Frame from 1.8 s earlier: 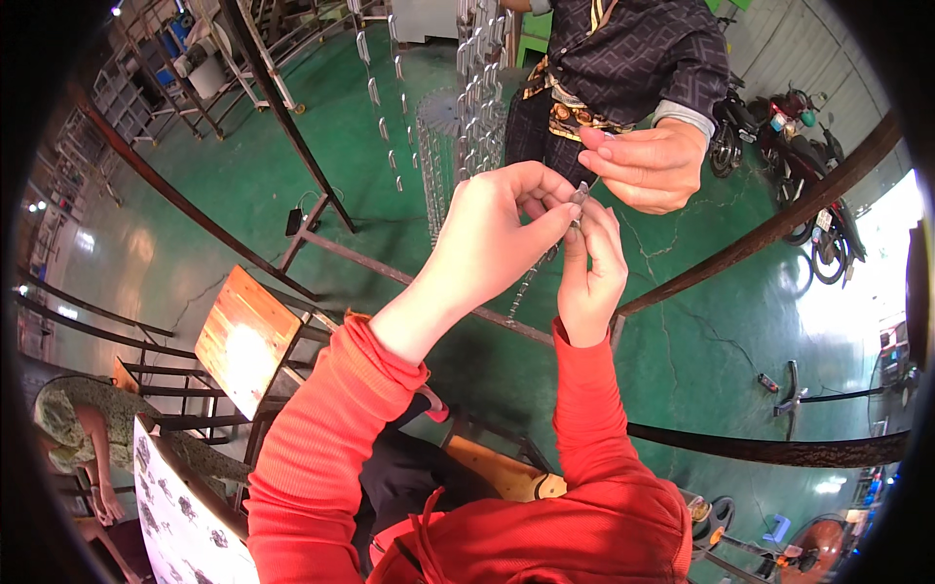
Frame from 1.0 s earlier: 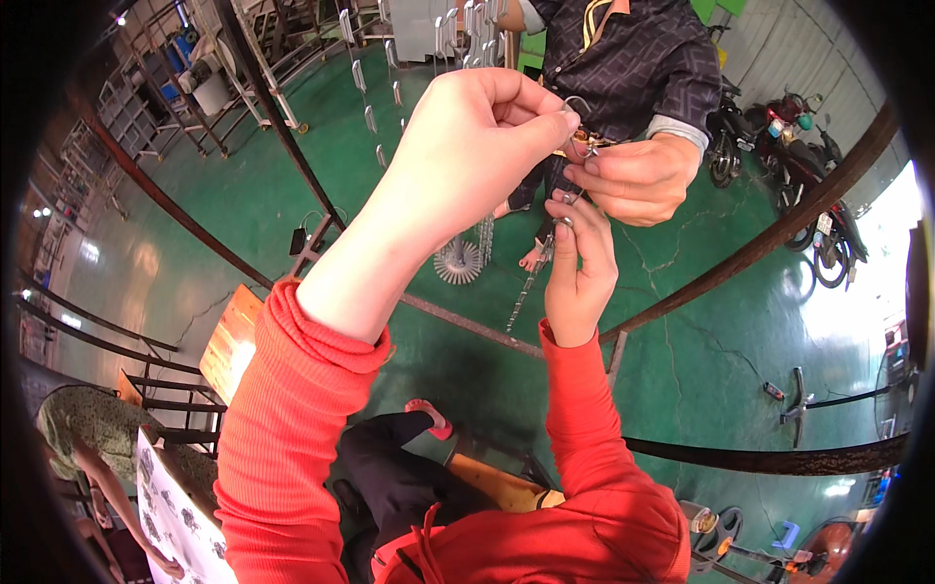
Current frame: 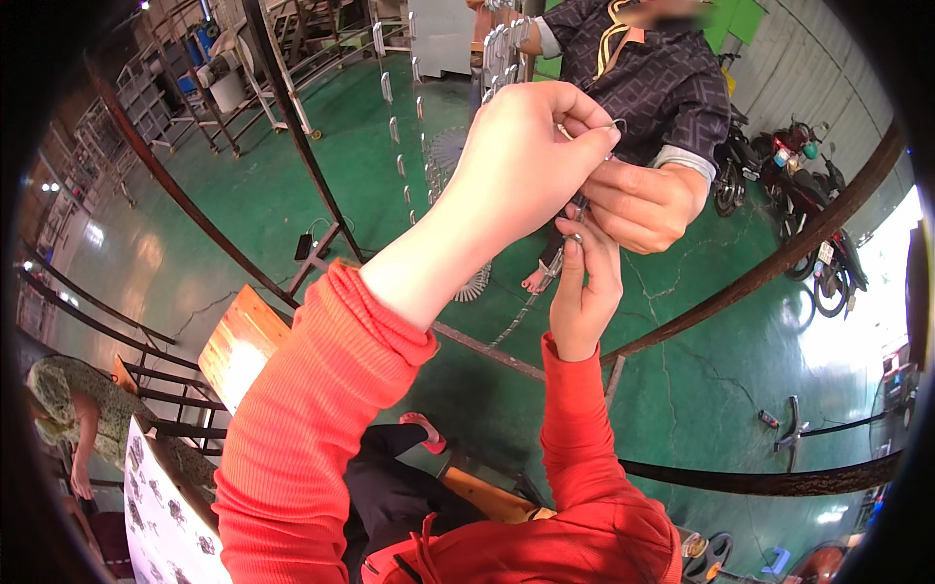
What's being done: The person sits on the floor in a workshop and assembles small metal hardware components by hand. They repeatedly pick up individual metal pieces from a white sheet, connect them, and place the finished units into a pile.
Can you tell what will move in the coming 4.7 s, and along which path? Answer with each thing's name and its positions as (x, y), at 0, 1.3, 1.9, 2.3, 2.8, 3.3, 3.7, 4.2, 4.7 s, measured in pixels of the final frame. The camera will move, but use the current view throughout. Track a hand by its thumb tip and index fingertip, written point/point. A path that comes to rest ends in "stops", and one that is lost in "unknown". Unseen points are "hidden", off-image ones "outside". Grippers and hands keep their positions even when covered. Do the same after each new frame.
short chain of metal hooks and clips: hidden (352, 392) (275, 550) outside outside outside outside outside outside
left hand: (605, 135)/(592, 133) outside outside outside outside outside outside outside outside
right hand: (574, 240)/(562, 223) (349, 392)/(331, 383) (272, 543)/(271, 550) outside outside outside outside outside outside

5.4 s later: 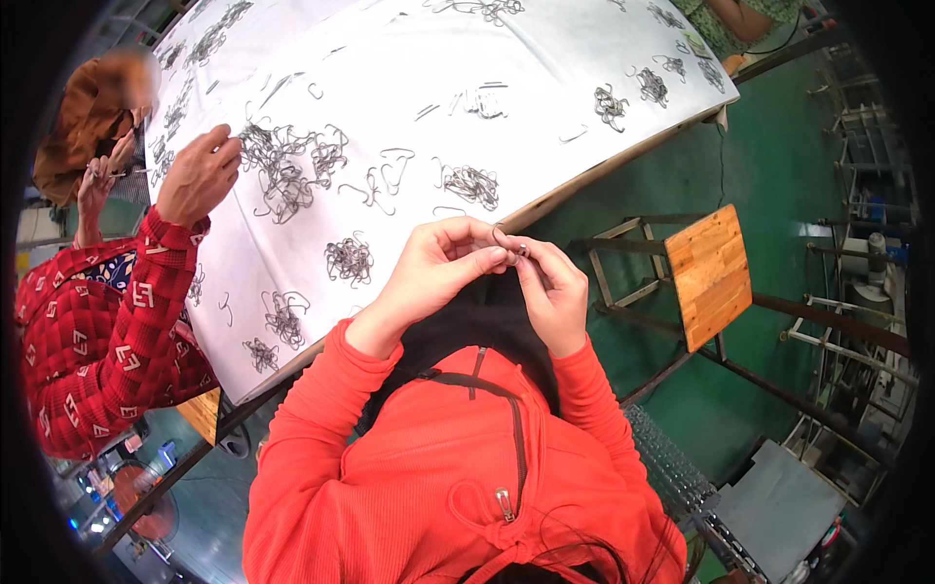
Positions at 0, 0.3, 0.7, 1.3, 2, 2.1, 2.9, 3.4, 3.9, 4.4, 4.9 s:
short chain of metal hooks and clips: (520, 251) (515, 257) (515, 257) (515, 266) (516, 271) (518, 272) (496, 267) (483, 279) (452, 293) (455, 296) (473, 281)
flat silver clip: hidden hidden hidden hidden (452, 107) (452, 100) (491, 250) (480, 277) hidden hidden hidden
left hand: (497, 251)/(504, 243) (500, 256)/(506, 254) (502, 253)/(510, 243) (461, 135)/(462, 125) (432, 102)/(435, 101) (436, 98)/(437, 97) (487, 249)/(489, 245) (469, 282)/(472, 273) (446, 300)/(447, 291) (448, 305)/(449, 296) (464, 292)/(465, 282)
right hand: (518, 255)/(513, 239) (516, 257)/(510, 241) (517, 258)/(512, 242) (509, 269)/(507, 257) (514, 272)/(509, 261) (513, 273)/(509, 262) (495, 270)/(496, 258) (490, 279)/(491, 259) (402, 205)/(405, 194) (370, 189)/(376, 184) (482, 246)/(479, 242)

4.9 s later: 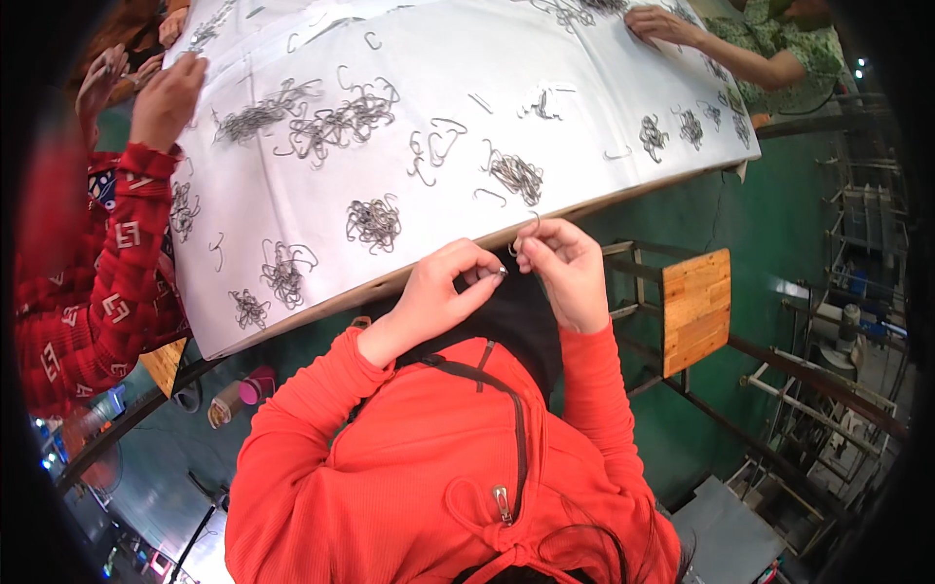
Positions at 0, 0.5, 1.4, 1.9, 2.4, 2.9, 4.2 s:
short chain of metal hooks and clips: (501, 272) (521, 279) (506, 279) (522, 273) (509, 286) (517, 280) (499, 266)
wire hook: (526, 229) (537, 264) hidden hidden hidden hidden hidden
tangled bunch of wire hooks: (340, 123) (340, 123) (340, 123) (381, 105) (400, 122) (379, 118) (379, 118)
flat silver clip: (479, 102) (479, 102) (479, 102) (479, 102) (479, 102) (479, 102) (508, 245)
left hand: (491, 280)/(493, 271) (509, 285)/(512, 276) (427, 142)/(428, 118) (389, 125)/(383, 94) (403, 116)/(409, 97) (439, 117)/(439, 112) (499, 249)/(503, 242)
right hand: (525, 239)/(521, 234) (535, 274)/(534, 272) (521, 289)/(524, 282) (527, 285)/(533, 278) (515, 295)/(521, 288) (526, 294)/(533, 288) (502, 272)/(508, 263)

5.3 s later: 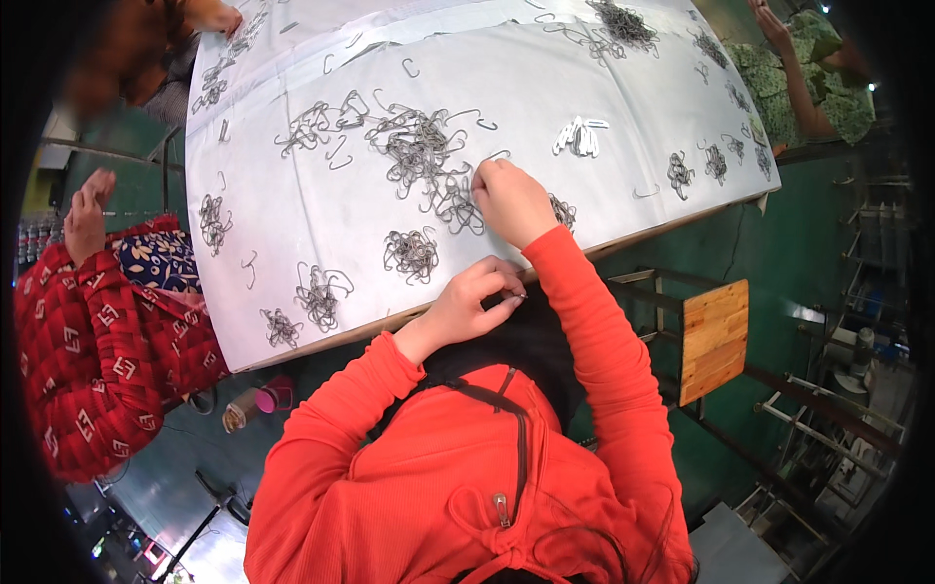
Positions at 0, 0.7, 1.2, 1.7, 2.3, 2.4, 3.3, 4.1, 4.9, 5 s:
short chain of metal hooks and clips: (519, 296) (520, 293) (523, 292) (523, 296) (538, 306) (541, 306) (529, 302) (516, 294) (513, 295) (522, 297)
wire hook: hidden (485, 169) (537, 297) (530, 296) hidden hidden hidden hidden hidden hidden
flat silver clip: hidden hidden hidden hidden hidden (548, 140) (527, 298) hidden hidden hidden
wire hook: hidden hidden hidden hidden hidden hidden hidden (482, 153) (535, 218) (550, 267)
left hand: (513, 299)/(518, 294) (513, 299)/(516, 294) (513, 297)/(518, 289) (510, 302)/(516, 293) (554, 136)/(549, 133) (542, 141)/(540, 135) (520, 305)/(526, 300) (505, 296)/(514, 291) (509, 298)/(513, 293) (515, 303)/(519, 297)
right hand: (481, 182)/(484, 179) (497, 181)/(490, 171) (542, 300)/(538, 295) (531, 300)/(534, 292) (543, 319)/(545, 311) (545, 319)/(547, 310) (530, 315)/(537, 308) (493, 164)/(491, 160) (538, 230)/(538, 219) (555, 275)/(551, 264)

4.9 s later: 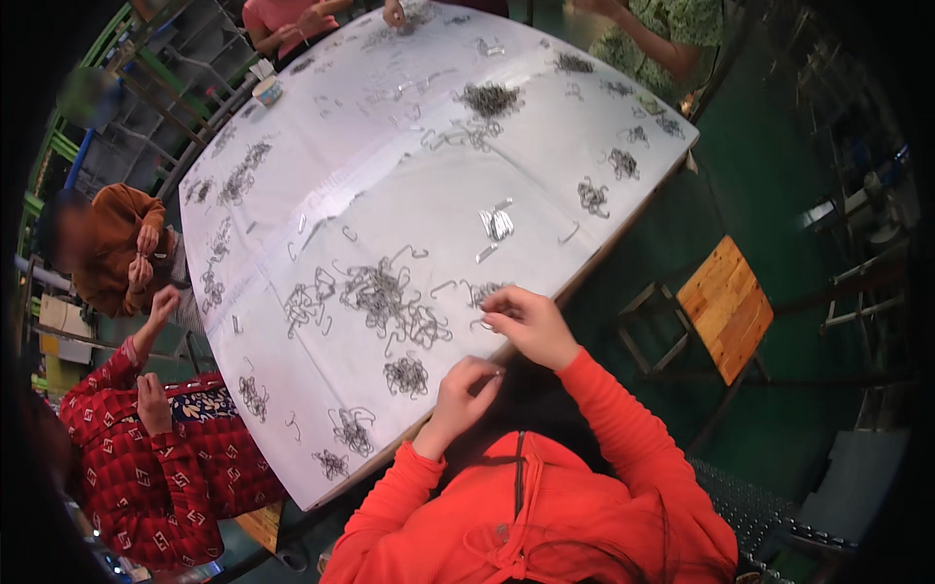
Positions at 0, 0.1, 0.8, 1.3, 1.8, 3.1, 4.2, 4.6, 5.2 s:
short chain of metal hooks and clips: (500, 374) (506, 372) (524, 363) (533, 362) (539, 362) (494, 378) (500, 368) (513, 372) (521, 369)
wire hook: (481, 307) (510, 339) (534, 368) hidden hidden hidden hidden hidden hidden
left hand: (497, 377)/(498, 372) (503, 379)/(504, 373) (520, 371)/(519, 366) (505, 322)/(507, 313) (479, 250)/(476, 246) (490, 382)/(489, 375) (496, 377)/(494, 371) (507, 379)/(507, 371) (497, 339)/(498, 325)
right hand: (487, 315)/(485, 306) (516, 343)/(511, 335) (537, 366)/(533, 362) (539, 377)/(544, 373) (543, 369)/(547, 363) (456, 326)/(454, 321) (515, 356)/(510, 354) (525, 364)/(520, 364) (532, 375)/(534, 372)

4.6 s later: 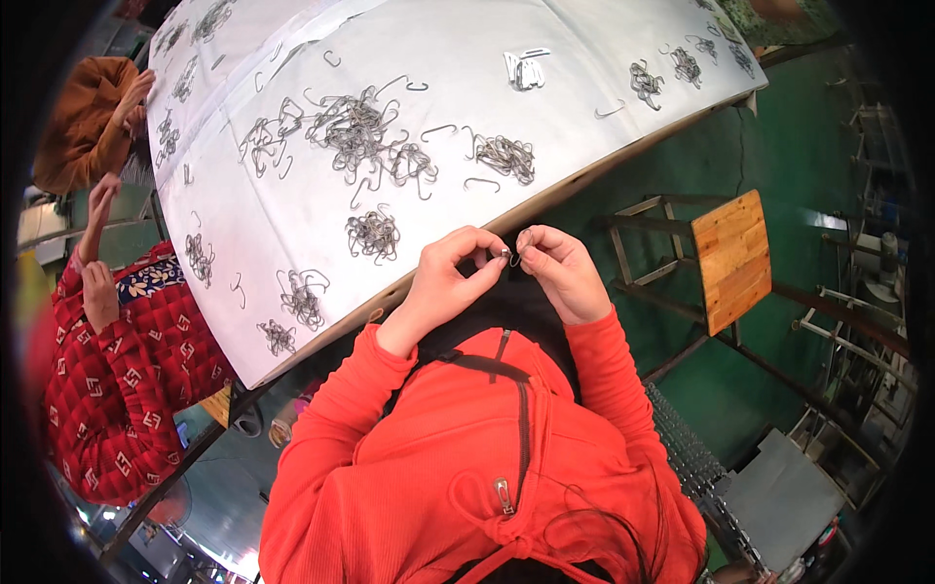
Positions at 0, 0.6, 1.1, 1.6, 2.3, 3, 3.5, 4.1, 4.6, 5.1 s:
short chain of metal hooks and clips: (507, 254) (520, 255) (528, 253) (517, 260) (508, 254) (490, 254) (494, 251) (502, 249) (507, 243) (496, 251)
flat silver clip: hidden hidden (513, 65) (503, 66) (504, 242) hidden hidden hidden hidden hidden
left hand: (498, 261)/(499, 252) (496, 210)/(501, 193) (512, 87)/(510, 79) (486, 89)/(490, 74) (501, 250)/(505, 244) (489, 258)/(485, 246) (491, 257)/(491, 252) (500, 258)/(499, 250) (504, 256)/(503, 248) (493, 257)/(494, 251)
right hand: (526, 250)/(519, 248) (531, 266)/(535, 263) (534, 266)/(540, 261) (529, 267)/(533, 261) (513, 267)/(518, 261) (419, 170)/(421, 169) (429, 132)/(431, 132) (431, 146)/(434, 145) (419, 122)/(418, 116) (439, 130)/(435, 119)

